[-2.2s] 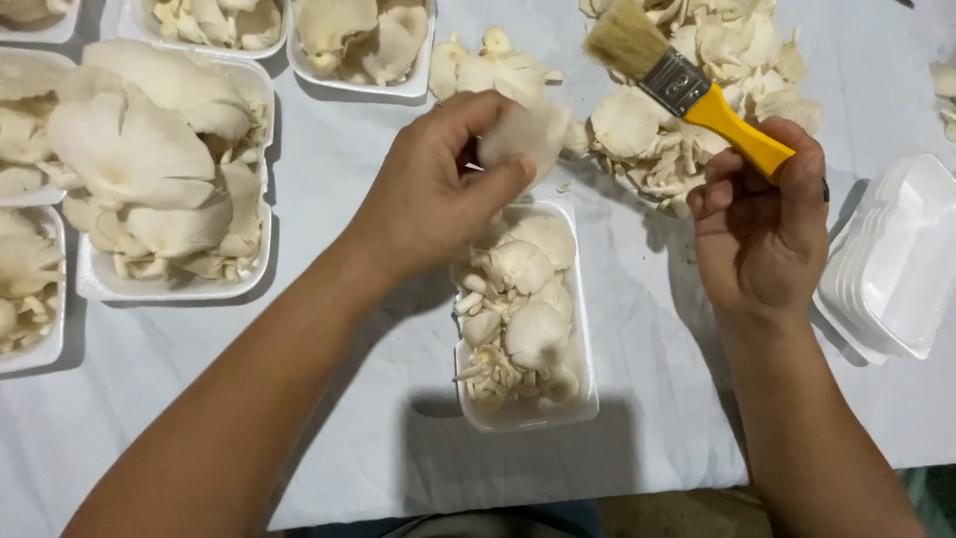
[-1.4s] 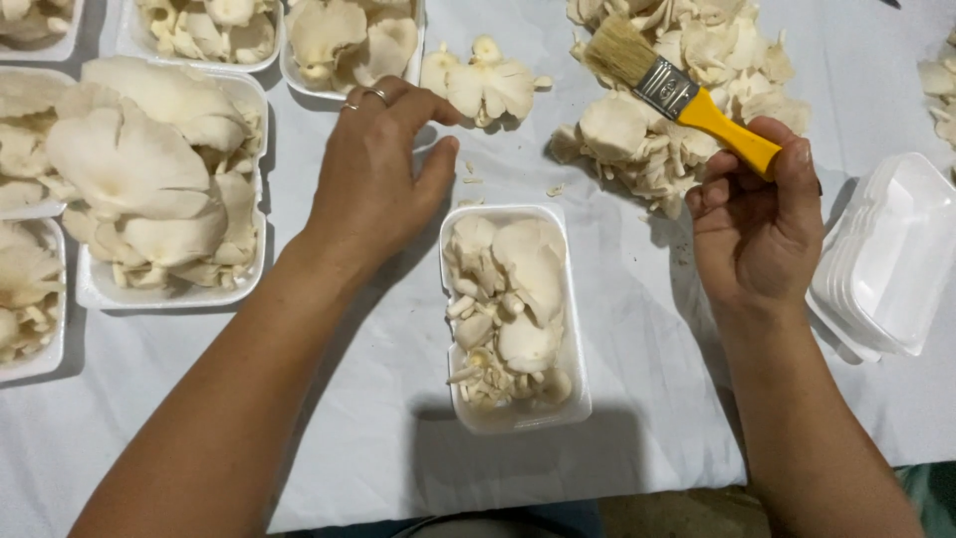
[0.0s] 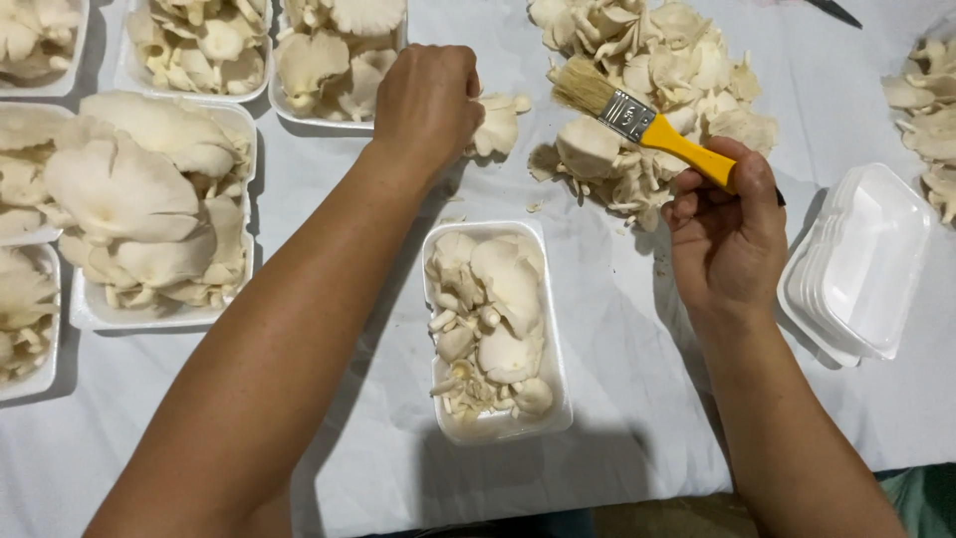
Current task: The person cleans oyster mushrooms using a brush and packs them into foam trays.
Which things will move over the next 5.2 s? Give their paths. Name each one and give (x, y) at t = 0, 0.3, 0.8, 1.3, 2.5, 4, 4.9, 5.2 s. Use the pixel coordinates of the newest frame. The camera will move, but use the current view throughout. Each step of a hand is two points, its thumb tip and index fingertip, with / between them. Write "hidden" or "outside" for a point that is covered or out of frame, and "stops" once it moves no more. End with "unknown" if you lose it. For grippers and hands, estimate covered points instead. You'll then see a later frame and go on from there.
yellow-handled brush: (657, 131) (661, 133) (661, 130) (636, 137) (563, 203) (598, 167) (589, 179) (589, 170)
large fan-shaped oyster mushroom: (494, 123) (496, 123) (501, 129) (446, 141) (450, 123) (437, 119) (441, 116) (457, 137)
left hand: (458, 106)/(466, 103) (427, 97)/(468, 95) (481, 109)/(478, 95) (411, 115)/(431, 112) (399, 104)/(453, 86) (336, 86)/(445, 71) (336, 87)/(455, 76) (344, 89)/(492, 93)
right hand: (752, 159)/(714, 146) (753, 158)/(715, 148) (757, 154)/(717, 144) (732, 164)/(695, 150) (652, 201)/(621, 198) (691, 173)/(661, 169) (680, 189)/(647, 182) (679, 182)/(648, 170)

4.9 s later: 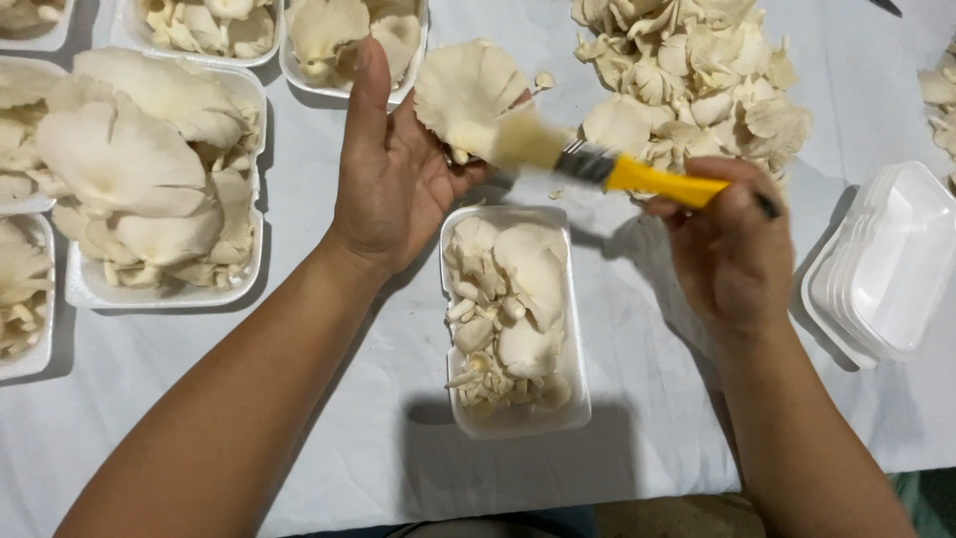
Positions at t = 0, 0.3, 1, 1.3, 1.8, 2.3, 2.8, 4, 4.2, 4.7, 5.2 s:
yellow-handled brush: (627, 173) (625, 163) (628, 158) (688, 108) (685, 112) (686, 113) (695, 112) (630, 148) (676, 119) (669, 131) (676, 130)
large fan-shaped oyster mushroom: (472, 99) (489, 123) (513, 158) (506, 150) (546, 261) (551, 274) (534, 273) stops
small round mushroom: (486, 52) (486, 52) (486, 52) (486, 52) (486, 52) (486, 52) (486, 52) (519, 102) (524, 109) (520, 107) hidden
left hand: (364, 63)/(487, 54) (375, 65)/(528, 74) (412, 79)/(557, 96) (510, 115)/(527, 100) (552, 256)/(563, 233) (580, 298)/(581, 267) (504, 204)/(503, 178) (523, 60)/(554, 85) (518, 65)/(533, 96) (531, 112)/(520, 108) (619, 396)/(606, 404)
right hand: (729, 189)/(690, 180) (727, 181)/(690, 166) (736, 189)/(692, 162) (790, 161)/(750, 132) (786, 155)/(744, 131) (786, 155)/(746, 134) (801, 152)/(753, 132) (721, 166)/(686, 150) (753, 158)/(730, 138) (755, 154)/(728, 142) (766, 153)/(737, 147)

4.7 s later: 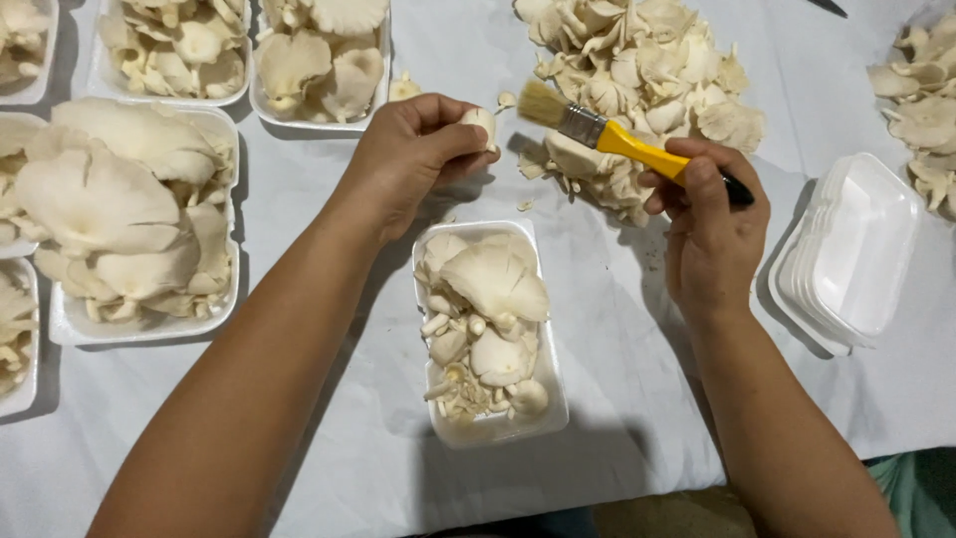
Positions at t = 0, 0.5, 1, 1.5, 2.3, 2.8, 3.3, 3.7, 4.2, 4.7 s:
yellow-handled brush: (620, 142) (627, 141) (629, 139) (628, 141) (629, 140) (613, 156) (574, 177) (574, 178) (681, 101) (602, 143)
left hand: (488, 132)/(477, 129) (586, 398)/(575, 407) (582, 392)/(574, 369) (701, 508)/(746, 484) (448, 112)/(458, 56) (462, 159)/(460, 152) (471, 167)/(469, 101) (469, 184)/(497, 144) (459, 163)/(483, 128) (461, 165)/(485, 128)
right hand: (698, 159)/(676, 150) (709, 158)/(685, 154) (712, 157)/(687, 150) (712, 160)/(684, 152) (714, 160)/(688, 152) (699, 169)/(672, 154) (653, 184)/(631, 172) (645, 187)/(631, 175) (704, 213)/(710, 167) (662, 186)/(648, 165)

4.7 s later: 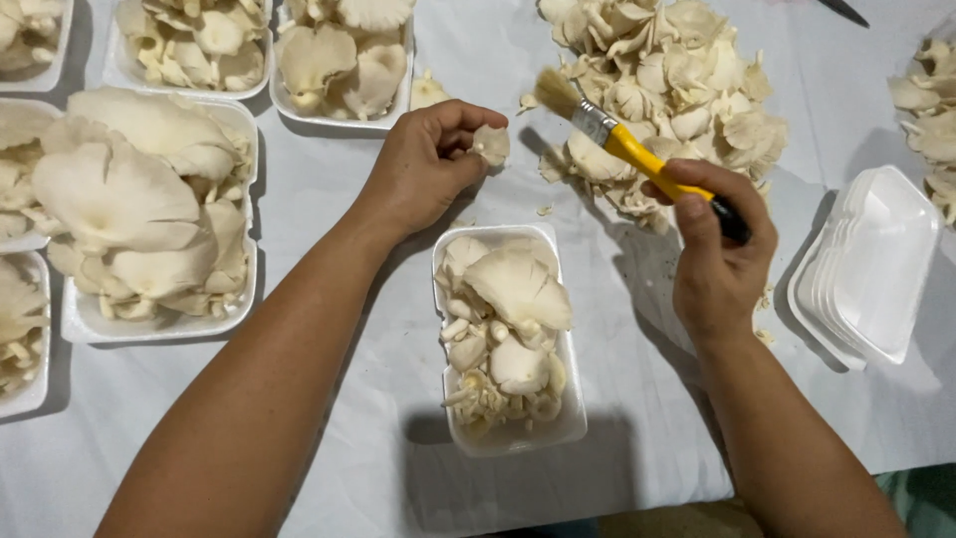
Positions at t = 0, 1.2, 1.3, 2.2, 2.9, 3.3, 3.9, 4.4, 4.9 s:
yellow-handled brush: (630, 146) (622, 163) (623, 160) (627, 163) (580, 190) (635, 158) (615, 161) (598, 189) (573, 206)
small wedge-shaped mushroom: (490, 145) hidden hidden (564, 362) stops
medium oyster mushroom: (427, 93) (427, 93) (427, 93) hidden (502, 140) (493, 146) (504, 158) (501, 144) (507, 150)
left hand: (481, 164)/(507, 127) (617, 406)/(612, 425) (611, 404)/(614, 376) (444, 143)/(462, 132) (464, 85)/(510, 116) (461, 91)/(492, 121) (459, 86)/(511, 129) (460, 80)/(507, 112) (446, 77)/(519, 122)
right hand: (691, 193)/(676, 171) (689, 189)/(667, 178) (688, 189)/(670, 177) (694, 192)/(676, 177) (661, 206)/(639, 188) (721, 183)/(697, 171) (694, 195)/(673, 177) (676, 209)/(651, 197) (655, 222)/(626, 206)

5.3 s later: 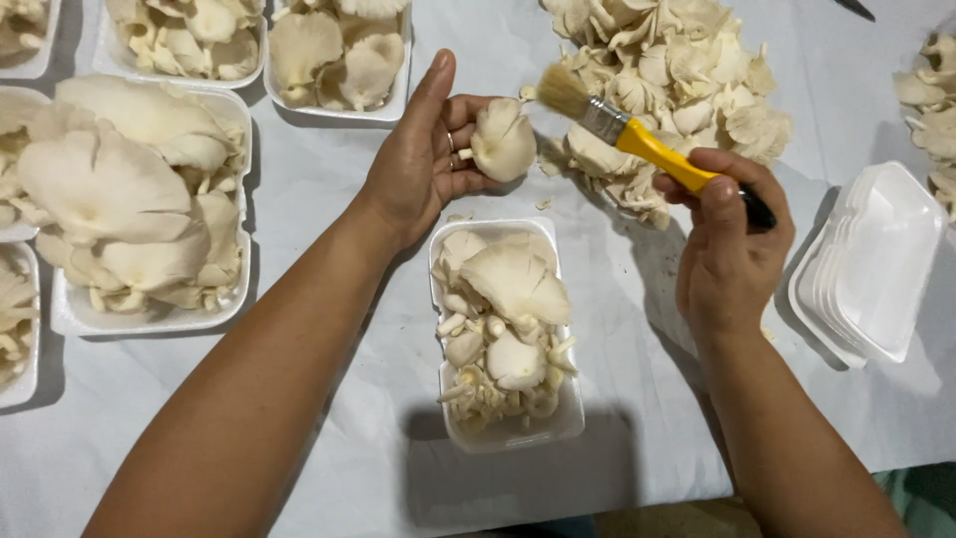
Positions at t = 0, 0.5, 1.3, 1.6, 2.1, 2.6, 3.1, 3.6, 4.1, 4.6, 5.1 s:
yellow-handled brush: (639, 140) (634, 146) (652, 152) (635, 144) (665, 140) (659, 140) (710, 119) (746, 109) (741, 111) (731, 115) (664, 135)
medium oyster mushroom: (502, 139) (499, 138) (493, 131) (502, 136) (527, 150) (542, 247) (559, 357) stops
tiny stemmed mushroom: (527, 93) (527, 93) (527, 93) (527, 93) (527, 93) (527, 93) (527, 93) (527, 93) (514, 200) (497, 333) (502, 331)
left hand: (443, 65)/(510, 109) (437, 57)/(519, 104) (483, 151)/(500, 82) (491, 154)/(520, 91) (504, 175)/(554, 134) (570, 354)/(583, 375) (408, 147)/(420, 175) (440, 172)/(445, 184) (552, 108)/(551, 120) (489, 358)/(486, 358) (472, 371)/(417, 274)
right hand: (723, 181)/(701, 159) (720, 175)/(698, 163) (749, 185)/(722, 169) (722, 183)/(701, 163) (757, 173)/(727, 160) (750, 173)/(724, 160) (802, 164)/(770, 148) (834, 159)/(802, 144) (835, 161)/(803, 146) (823, 165)/(791, 145) (751, 206)/(722, 172)

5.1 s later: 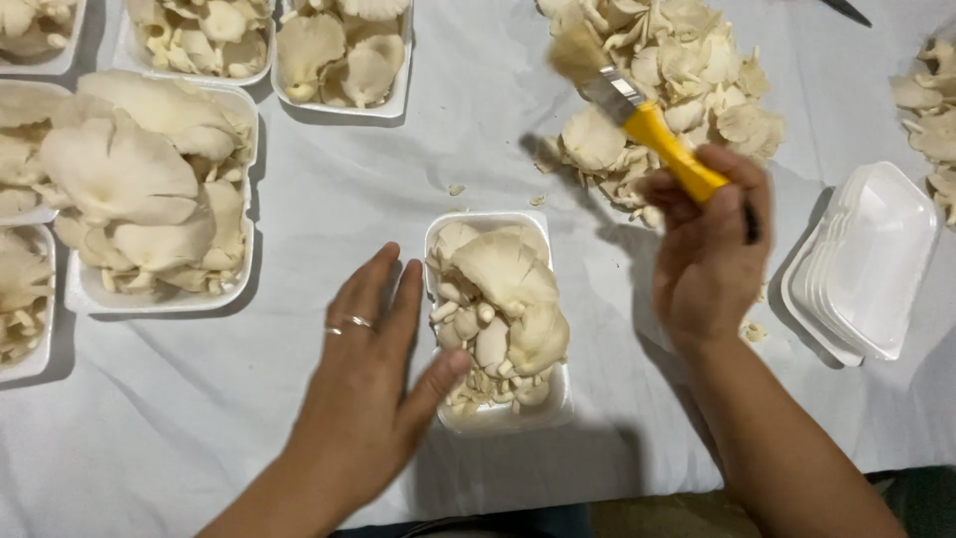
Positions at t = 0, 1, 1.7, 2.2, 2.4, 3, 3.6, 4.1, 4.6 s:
yellow-handled brush: (648, 126) (559, 160) (565, 157) (539, 174) (543, 169) (560, 164) (696, 107) (734, 98) (651, 130)
round-capped oyster mushroom: (592, 138) (592, 138) (592, 138) (592, 138) (592, 138) (592, 138) (592, 138) (602, 144) (468, 103)
left hand: (462, 351)/(413, 260) (513, 359)/(483, 268) (517, 347)/(501, 248) (582, 412)/(548, 263) (575, 405)/(563, 268) (575, 454)/(553, 330) (584, 458)/(610, 281) (603, 141)/(572, 137) (452, 94)/(462, 81)
right hand: (731, 192)/(705, 162) (630, 233)/(610, 196) (637, 216)/(614, 186) (611, 235)/(586, 202) (615, 230)/(592, 197) (630, 220)/(606, 190) (778, 184)/(746, 151) (810, 168)/(780, 139) (726, 172)/(707, 152)

